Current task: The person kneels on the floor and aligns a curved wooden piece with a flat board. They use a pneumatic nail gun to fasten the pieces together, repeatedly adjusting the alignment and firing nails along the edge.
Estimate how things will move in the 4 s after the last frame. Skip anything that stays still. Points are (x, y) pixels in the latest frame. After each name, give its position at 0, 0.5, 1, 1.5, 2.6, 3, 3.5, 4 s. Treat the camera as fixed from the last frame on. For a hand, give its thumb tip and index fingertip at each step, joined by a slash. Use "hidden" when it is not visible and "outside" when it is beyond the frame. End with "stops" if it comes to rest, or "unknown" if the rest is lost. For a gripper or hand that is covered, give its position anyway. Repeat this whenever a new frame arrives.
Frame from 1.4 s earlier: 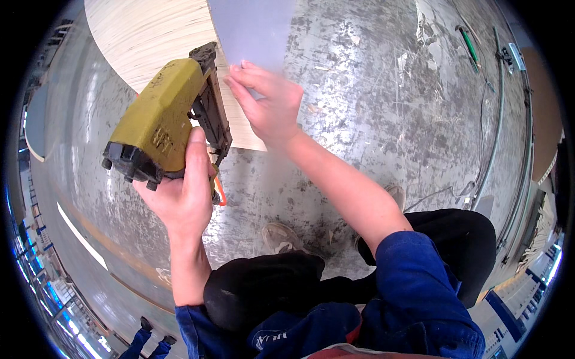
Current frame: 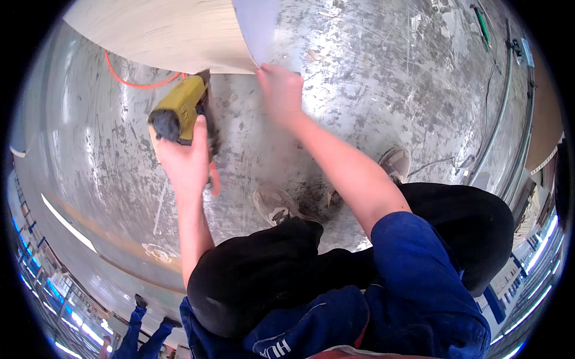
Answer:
yellow pneumatic nail gun: (184, 109) (192, 128) (192, 128) (192, 128) (192, 128) (183, 132) (154, 131) (162, 96)
curved plywood sheet: (171, 36) (184, 40) (168, 31) (159, 33) (133, 17) (118, 8) (118, 9) (114, 5)
left hand: (198, 120)/(191, 118) (196, 105)/(158, 95) (192, 63)/(148, 65) (200, 64)/(148, 63) (191, 70)/(138, 69) (203, 151)/(177, 133) (166, 148)/(165, 143) (180, 114)/(170, 97)
right hand: (258, 73)/(264, 67) (263, 72)/(269, 70) (255, 68)/(259, 62) (255, 72)/(262, 64) (257, 78)/(265, 79) stops

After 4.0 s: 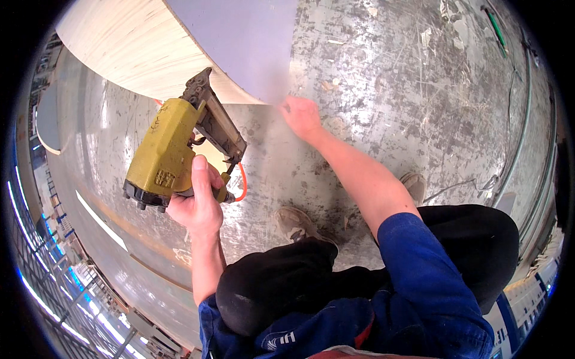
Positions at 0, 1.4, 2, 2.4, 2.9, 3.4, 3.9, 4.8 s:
yellow pneumatic nail gun: (180, 148) (188, 148) (189, 147) (188, 146) (185, 149) (252, 167) (254, 172) (254, 172)
curved plywood sheet: (139, 50) (119, 41) (126, 40) (126, 40) (129, 51) (163, 62) (169, 63) (148, 61)
left hand: (198, 155)/(191, 141) (208, 156)/(198, 140) (207, 154)/(200, 140) (206, 155)/(197, 138) (205, 159)/(198, 144) (261, 184)/(242, 159) (218, 99)/(169, 95) (215, 101)/(168, 96)
right hand: (276, 107)/(285, 107) (276, 108)/(283, 107) (278, 107)/(285, 107) (277, 106)/(285, 107) (274, 107)/(279, 106) (278, 106)/(284, 106) (277, 109)/(284, 104) (253, 108)/(257, 106)

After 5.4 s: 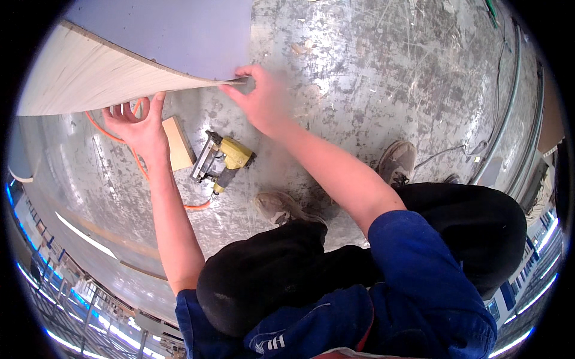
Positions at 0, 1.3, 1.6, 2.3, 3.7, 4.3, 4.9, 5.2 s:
curved plywood sheet: (83, 76) (87, 84) (85, 85) (157, 124) (53, 75) (67, 74) (142, 79) (146, 74)
left hand: (161, 90)/(105, 97) (160, 90)/(108, 96) (159, 89)/(107, 96) (134, 112)/(114, 108) (164, 92)/(108, 99) (163, 91)/(107, 99) (168, 84)/(112, 96) (193, 82)/(105, 106)
right hand: (226, 90)/(240, 77) (242, 85)/(246, 81) (242, 86)/(248, 82) (236, 88)/(241, 84) (182, 93)/(188, 6) (202, 94)/(207, 14) (196, 83)/(228, 4) (203, 77)/(227, 4)

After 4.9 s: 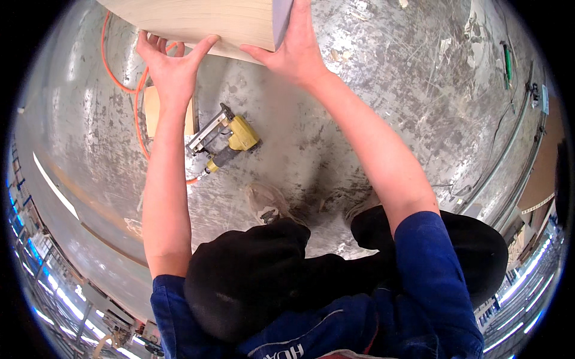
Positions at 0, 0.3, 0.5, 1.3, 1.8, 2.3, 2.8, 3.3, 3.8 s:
yellow pneumatic nail gun: (229, 138) (229, 138) (229, 138) (233, 134) (238, 113) (247, 106) stops
curved plywood sheet: (193, 20) (200, 18) (174, 12) (197, 23) (207, 30) (202, 26) stops
left hand: (215, 37)/(151, 27) (252, 40)/(165, 15) (275, 30)/outside (242, 157)/(224, 125) (249, 123)/(245, 114) (264, 110)/(262, 100) (268, 111)/(265, 100) stops
right hand: (245, 46)/outside (251, 45)/outside (250, 39)/outside (257, 51)/outside (268, 56)/(306, 1) (273, 59)/outside (273, 59)/outside unknown

